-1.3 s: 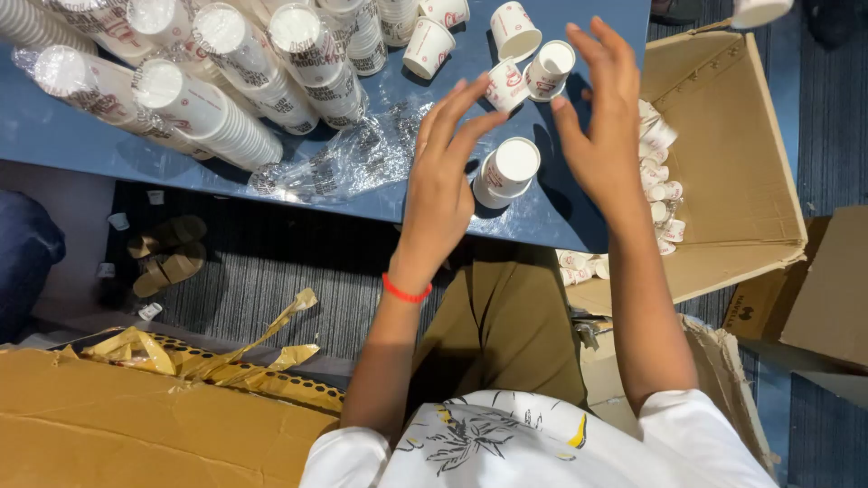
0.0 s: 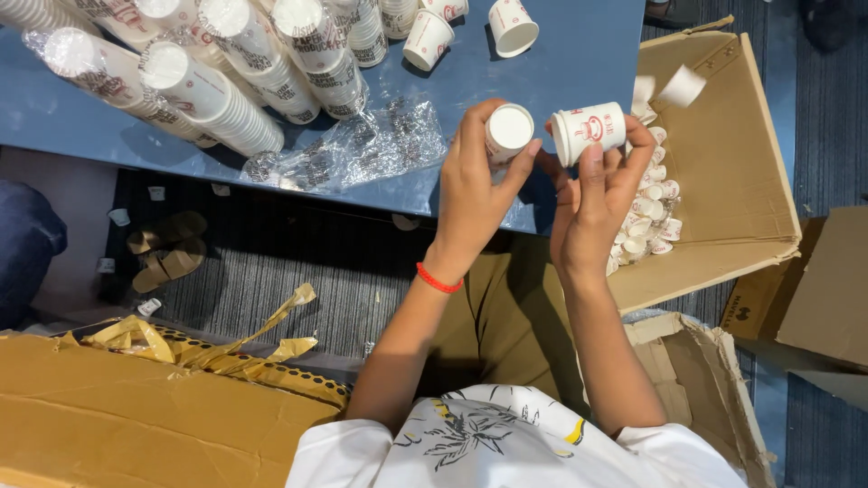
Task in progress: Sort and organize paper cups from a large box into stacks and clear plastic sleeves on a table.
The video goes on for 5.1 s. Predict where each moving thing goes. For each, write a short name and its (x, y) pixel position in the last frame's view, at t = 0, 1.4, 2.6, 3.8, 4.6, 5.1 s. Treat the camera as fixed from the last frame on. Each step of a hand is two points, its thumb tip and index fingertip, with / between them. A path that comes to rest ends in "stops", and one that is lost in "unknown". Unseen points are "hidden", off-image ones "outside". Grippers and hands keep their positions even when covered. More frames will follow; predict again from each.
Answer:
short stack of nested cups: (590, 131) (513, 136) hidden hidden hidden hidden
white paper cup with red print: (513, 27) (565, 94) (509, 139) hidden hidden hidden
pair of white paper cups: (433, 30) (449, 44) (421, 208) hidden hidden hidden
left hand: (536, 143)/(504, 107) (476, 50)/(445, 23) (441, 181)/(430, 152) (586, 292)/(596, 275) (627, 194)/(598, 182) (583, 206)/(556, 204)
right hand: (588, 149)/(609, 117) (551, 117)/(556, 63) (494, 225)/(529, 201) (670, 165)/(671, 154) (618, 191)/(664, 195) (606, 199)/(618, 199)

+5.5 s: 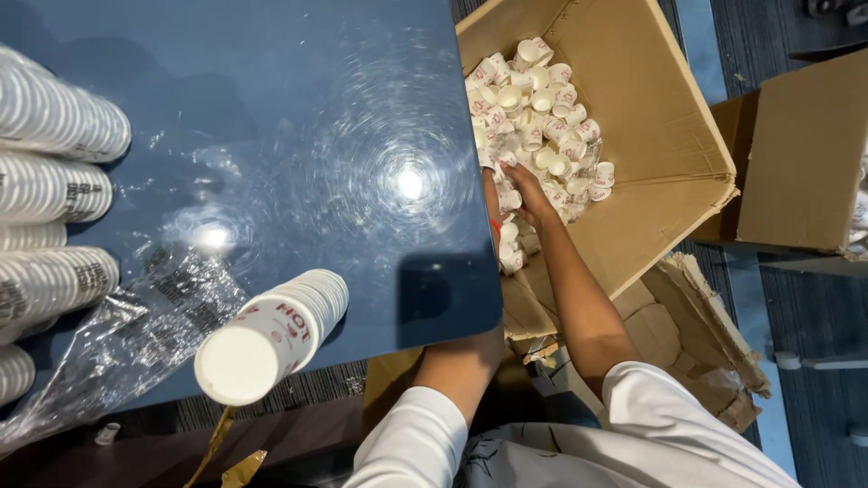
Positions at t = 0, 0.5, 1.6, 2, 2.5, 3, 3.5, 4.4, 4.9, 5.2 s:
clear printed plastic sleeve: (122, 346) (122, 346) (122, 346) (122, 346) (122, 346) (122, 346) (84, 412) (106, 380) (226, 369) (243, 373)
crumpled clear plastic sleeve: hidden (615, 203) (252, 312) hidden outside stops
white paper cup with red print: hidden hidden hidden hidden (234, 97) (230, 113) (327, 263) (217, 364) (217, 364) hidden
white paper cup with red print: hidden hidden hidden outside outside outside outside (187, 405) outside (202, 423)
left hand: (505, 159)/(480, 161) (549, 169)/(535, 153) (30, 72)/(46, 28) (165, 197)/(27, 152) (213, 256)/(80, 237) (159, 332)/(103, 281) (127, 389)/(62, 377) (136, 424)/(156, 415) outside/(161, 462) outside/(170, 474)
right hand: (502, 162)/(496, 164) (575, 196)/(581, 174) unknown

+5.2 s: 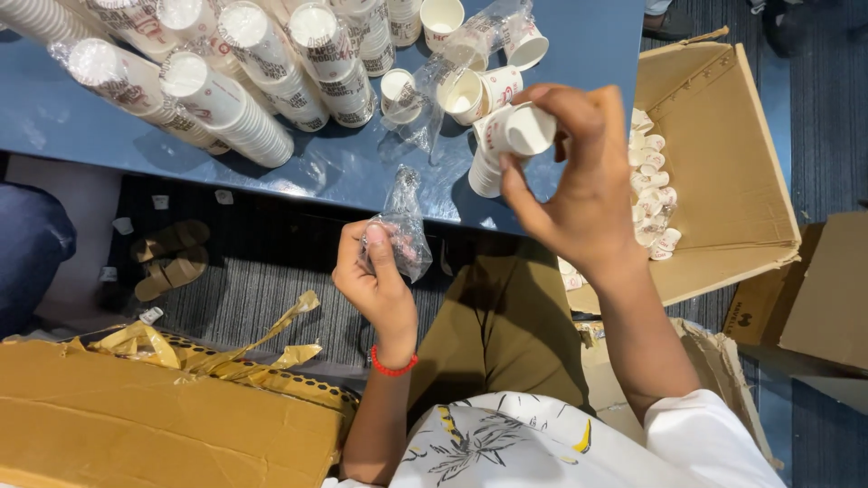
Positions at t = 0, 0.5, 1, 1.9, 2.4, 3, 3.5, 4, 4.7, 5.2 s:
tall stack of paper cups: (494, 163) (494, 163) (494, 163) (494, 163) (494, 163) (519, 198) (562, 190) (557, 205) (551, 220) (525, 218)
clear printed plastic sleeve: (403, 228) (446, 213) (491, 237) (558, 291) (475, 198) (518, 198) (562, 187) (557, 204) (561, 217) (525, 217)
left hand: (375, 226)/(392, 229) (444, 229)/(432, 232) (466, 242)/(436, 188) (471, 189)/(450, 152) (469, 143)/(477, 122) (470, 221)/(478, 173) (543, 257)/(537, 246) (574, 275)/(551, 272) (548, 250)/(531, 214) (528, 255)/(514, 222)
right hand: (513, 153)/(548, 99) (491, 263)/(499, 250) (509, 248)/(524, 230) (555, 200)/(553, 193) (549, 138)/(537, 118) (515, 233)/(523, 204) (578, 241)/(584, 262) (590, 248)/(593, 266) (640, 250)/(615, 240) (508, 259)/(524, 229)

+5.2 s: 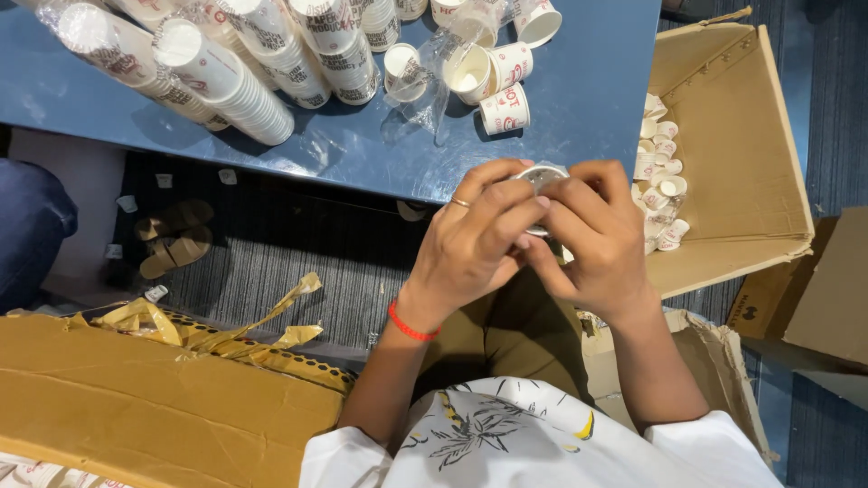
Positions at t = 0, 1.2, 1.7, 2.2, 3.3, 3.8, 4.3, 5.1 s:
tall stack of paper cups: (540, 190) (286, 98) (263, 81) stops
clear printed plastic sleeve: (540, 190) (288, 98) (263, 81) stops
crumpled clear plastic sleeve: (434, 70) (434, 70) (434, 70) (436, 38) (367, 124) stops
white paper cup with red print: (505, 110) (505, 110) (505, 110) (505, 110) (505, 110) (558, 150) (496, 142) (488, 152)
white paper cup with red print: (471, 73) (471, 73) (471, 73) (471, 73) (512, 81) (483, 133) (498, 150) (484, 160)
short stack of nested cups: (404, 70) (404, 70) (404, 70) (404, 70) (404, 70) (404, 70) (404, 70) (388, 44)
left hand: (539, 232)/(529, 195) (344, 184)/(291, 163) (361, 186)/(329, 167) (464, 108)/(459, 71) (413, 167)/(419, 140) (494, 145)/(467, 111) (490, 163)/(472, 96) (444, 59)/(414, 30)
right hand: (519, 236)/(536, 205) (300, 149)/(273, 68) (414, 105)/(431, 63) (473, 110)/(481, 51) (504, 109)/(517, 105) (581, 138)/(564, 109) (489, 166)/(497, 154) (492, 106)/(495, 57)

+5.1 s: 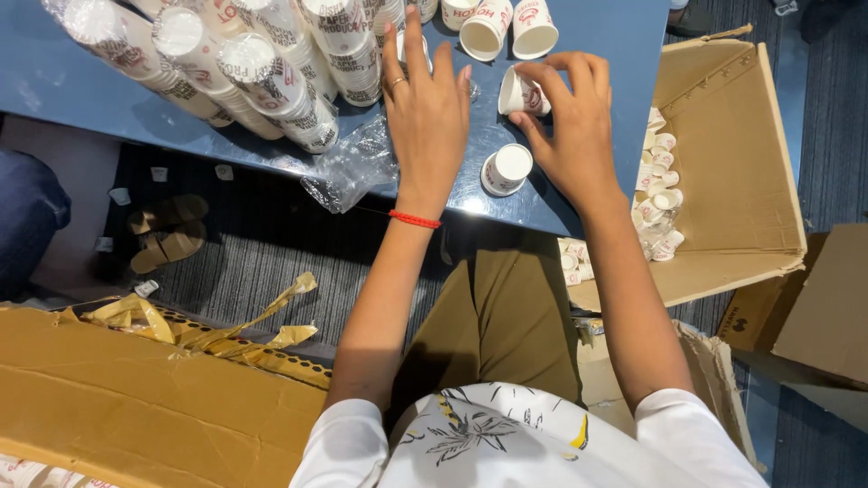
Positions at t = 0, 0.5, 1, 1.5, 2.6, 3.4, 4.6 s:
white paper cup with red print: (525, 92) (579, 133) hidden hidden hidden hidden hidden
short stack of nested cups: (411, 52) (433, 46) (520, 144) (511, 165) hidden hidden hidden
white paper cup with red print: (533, 30) (533, 30) (533, 30) (533, 30) (593, 122) (535, 166) hidden
white paper cup with red print: (486, 30) (486, 30) (486, 30) (486, 30) (526, 126) hidden hidden
white paper cup with red print: (458, 12) (458, 12) (458, 12) (458, 12) (517, 69) (523, 123) (559, 162)
left hand: (467, 70)/(439, 39) (465, 66)/(453, 53) (513, 142)/(518, 96) (530, 163)/(520, 87) (556, 141)/(534, 90) (539, 190)/(496, 119) (511, 198)/(490, 154)
right hand: (513, 120)/(521, 72) (571, 138)/(599, 98) (495, 172)/(538, 103) (565, 139)/(584, 67) (574, 126)/(598, 109) (515, 182)/(543, 165) (533, 185)/(583, 152)

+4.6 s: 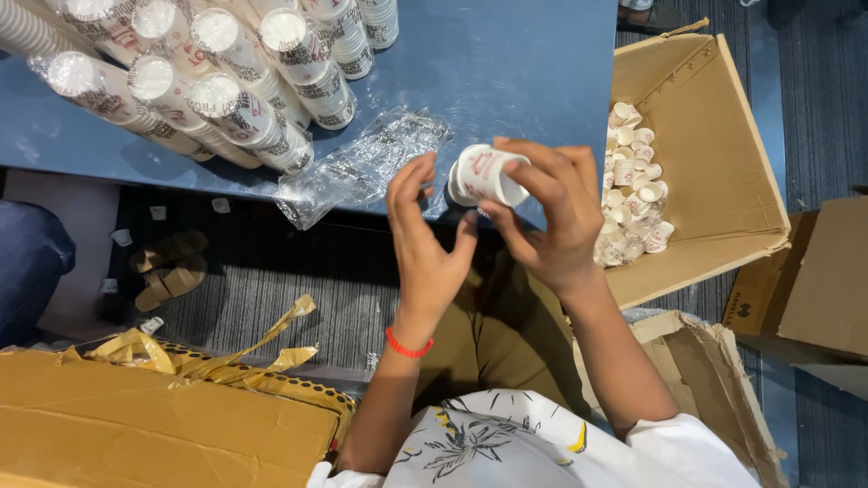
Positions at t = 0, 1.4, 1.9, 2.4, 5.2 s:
handful of paper cups: hidden hidden hidden outside (477, 71)
left hand: (462, 211)/(435, 172) outside unknown
right hand: (477, 198)/(511, 163) (317, 399)/(323, 401) outside outside (537, 43)/(535, 48)

